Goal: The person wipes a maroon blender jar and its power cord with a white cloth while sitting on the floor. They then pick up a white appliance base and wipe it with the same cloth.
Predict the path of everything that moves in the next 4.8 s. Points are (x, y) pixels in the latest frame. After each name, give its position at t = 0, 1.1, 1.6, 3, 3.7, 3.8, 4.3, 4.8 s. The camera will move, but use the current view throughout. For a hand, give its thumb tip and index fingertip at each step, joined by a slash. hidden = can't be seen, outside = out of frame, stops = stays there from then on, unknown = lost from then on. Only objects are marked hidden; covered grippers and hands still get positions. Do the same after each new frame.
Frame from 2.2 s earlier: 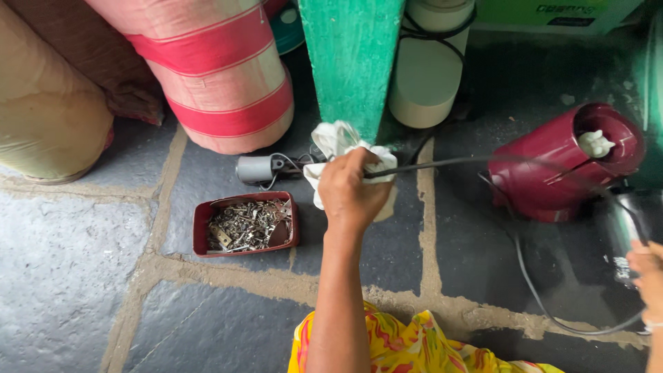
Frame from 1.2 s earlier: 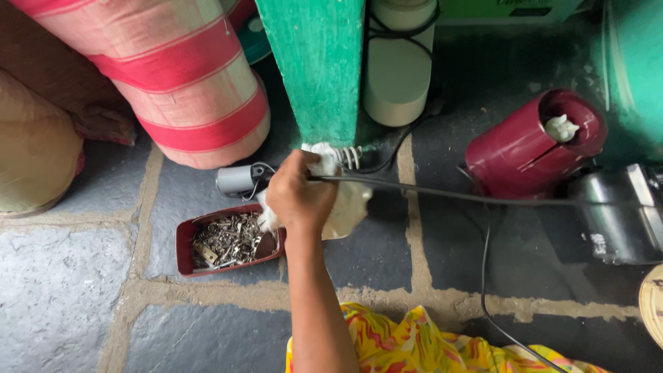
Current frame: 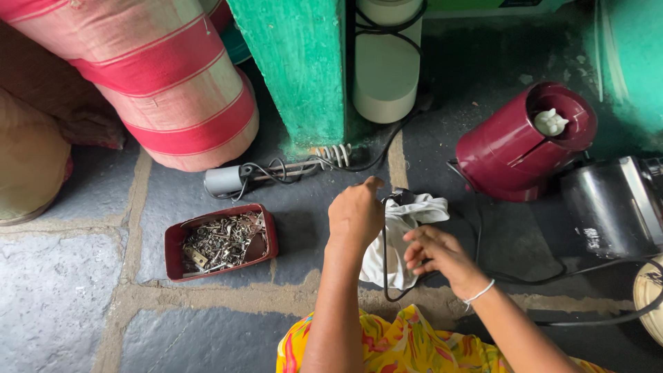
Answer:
white cloth: (399, 236) (458, 187) (467, 172) (453, 185) (393, 177) (410, 169) (418, 179) (410, 189)
black power cord with plug: (386, 249) (458, 216) (459, 196) (445, 179) (473, 273) (477, 277) (458, 281) (467, 273)
left hand: (377, 200)/(380, 184) (455, 233)/(454, 214) (444, 193)/(446, 188) (430, 184)/(429, 162) (389, 167)/(403, 157) (390, 167)/(404, 154) (406, 168)/(415, 153) (311, 156)/(296, 145)
right hand: (419, 234)/(408, 243) (490, 186)/(492, 172) (500, 173)/(498, 167) (472, 164)/(461, 155) (398, 199)/(408, 175) (405, 178)/(411, 160) (410, 177)/(419, 160) (435, 168)/(430, 169)

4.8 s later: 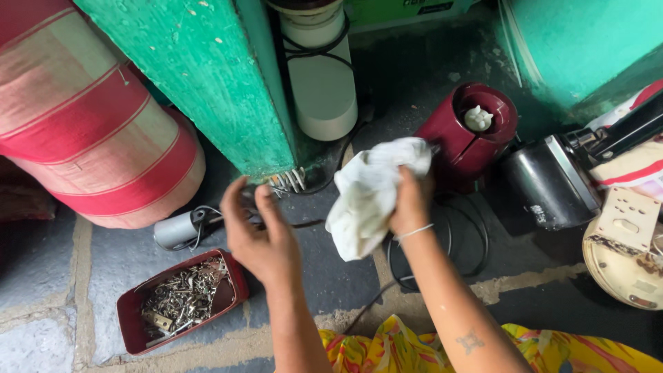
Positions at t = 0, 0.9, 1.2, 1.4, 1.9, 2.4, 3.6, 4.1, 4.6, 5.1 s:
white cloth: (373, 195) (342, 230) stops
black power cord with plug: (440, 264) (415, 264) (445, 293) (484, 281) (514, 255) (543, 300) (455, 171) (513, 207) (535, 140) (424, 205)
left hand: (267, 186)/(250, 177) (418, 254)/(409, 237) (509, 347)/(521, 342) (545, 352)/(551, 338) (466, 275)/(462, 255) (502, 288)/(492, 281) (228, 249)/(226, 258) (459, 227)/(491, 183) (532, 135)/(510, 127) (388, 128)/(371, 133)
right hand: (392, 170)/(388, 172) (474, 249)/(486, 222) (473, 245)/(471, 238) (591, 206)/(571, 218) outside (628, 195)/(633, 197) (648, 187)/(628, 186) (608, 196)/(591, 192) (579, 182)/(574, 175) (535, 197)/(534, 173)

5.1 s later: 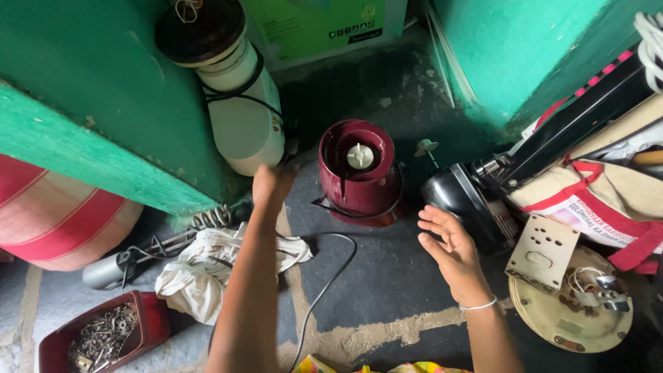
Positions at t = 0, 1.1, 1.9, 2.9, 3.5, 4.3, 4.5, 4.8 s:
black power cord with plug: (342, 240) (364, 301) (391, 198) (327, 237) (296, 246) (324, 244) (320, 245) (330, 237)
left hand: (298, 166)/(285, 171) outside/(341, 319) (320, 141)/(318, 158) (328, 308)/(327, 275) (276, 365)/(277, 349) (349, 340)/(352, 333) (356, 328)/(354, 326) (304, 211)/(303, 211)
right hand: (420, 238)/(425, 210) (366, 278)/(376, 261) (406, 233)/(399, 240) (378, 261)/(385, 216) (377, 264)/(385, 218) (370, 274)/(354, 241) (356, 294)/(350, 288) (362, 275)/(361, 280)

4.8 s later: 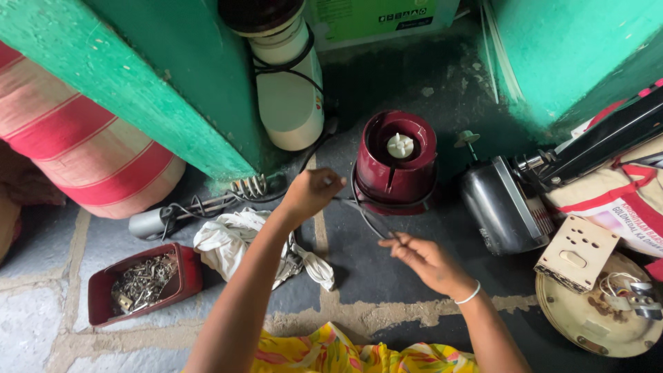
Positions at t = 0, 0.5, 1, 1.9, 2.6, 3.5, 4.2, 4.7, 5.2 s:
black power cord with plug: (368, 212) (382, 200) (383, 209) (373, 202) (357, 207) (353, 203) (353, 200) stops
left hand: (346, 184)/(344, 185) (351, 163)/(349, 163) (328, 205)/(325, 231) (342, 160)/(343, 166) (345, 220)/(342, 212) (342, 206)/(334, 203) (346, 209)/(340, 203) (350, 201)/(336, 195) (347, 204)/(333, 179)
right hand: (397, 252)/(394, 257) (403, 241)/(394, 244) (436, 222)/(427, 224) (435, 219)/(447, 187) (406, 225)/(411, 193) (402, 222)/(407, 217) (384, 224)/(386, 210) (366, 235)/(377, 216) (359, 243)/(366, 221)

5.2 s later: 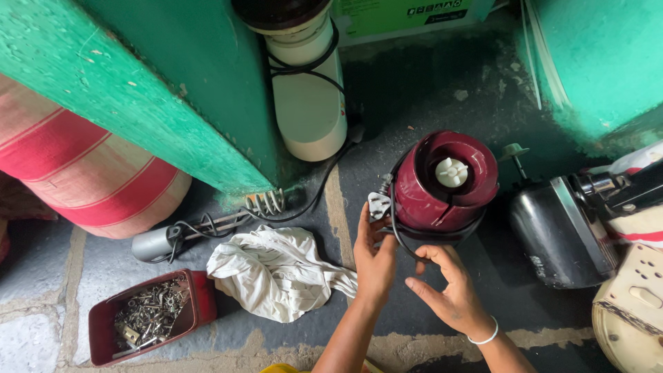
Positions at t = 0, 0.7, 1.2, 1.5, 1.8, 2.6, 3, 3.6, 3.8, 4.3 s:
maroon blender base: (443, 185) (443, 185) (443, 185) (443, 185) (443, 185) (443, 185) (443, 185) (438, 202) (431, 202) (430, 197)
black power cord with plug: (396, 226) (395, 222) (395, 222) (393, 224) (395, 229) (397, 231) (405, 243) (450, 254) stops
left hand: (390, 233)/(370, 202) (396, 228)/(386, 207) (386, 244)/(384, 211) (392, 240)/(383, 218) (390, 244)/(381, 213) (394, 243)/(402, 230) (411, 265)/(404, 259) (442, 251)/(431, 221) (440, 251)/(426, 226) (443, 242)/(429, 219)
right hand: (408, 282)/(415, 255) (405, 290)/(412, 247) (386, 305)/(401, 241) (377, 312)/(389, 256) (374, 315)/(376, 269) (399, 276)/(417, 233) (401, 278)/(413, 237) (409, 280)/(417, 255) (414, 276)/(422, 261) (443, 276)/(436, 259)

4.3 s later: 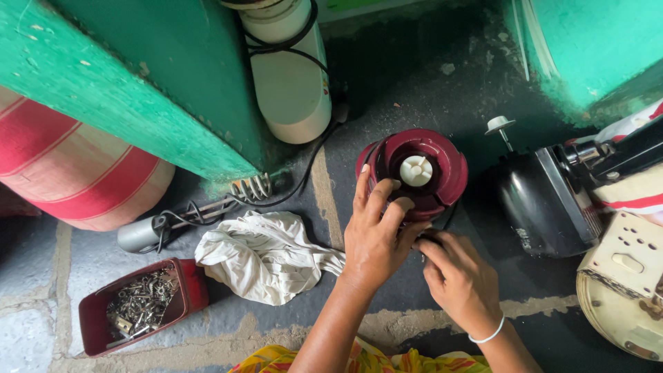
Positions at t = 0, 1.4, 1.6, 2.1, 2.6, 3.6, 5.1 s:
white cloth: (261, 257) (261, 257) (261, 257) (261, 257) (261, 257) (261, 257) (188, 252)
maroon blender base: (412, 178) (413, 181) (413, 177) (417, 179) (408, 172) (416, 179) (332, 231)
black power cord with plug: (433, 230) (393, 235) (393, 233) (406, 232) (403, 224) (411, 233) (351, 277)
left hand: (425, 223)/(410, 200) (368, 207)/(363, 198) (367, 204)/(362, 196) (396, 228)/(362, 183) (407, 237)/(364, 179) (383, 210)/(360, 187) (162, 245)/(156, 238)
right hand: (427, 257)/(420, 240) (412, 256)/(415, 252) (410, 251)/(412, 245) (427, 247)/(451, 218) (424, 237)/(451, 188) (465, 214)/(453, 193) (381, 203)/(370, 199)

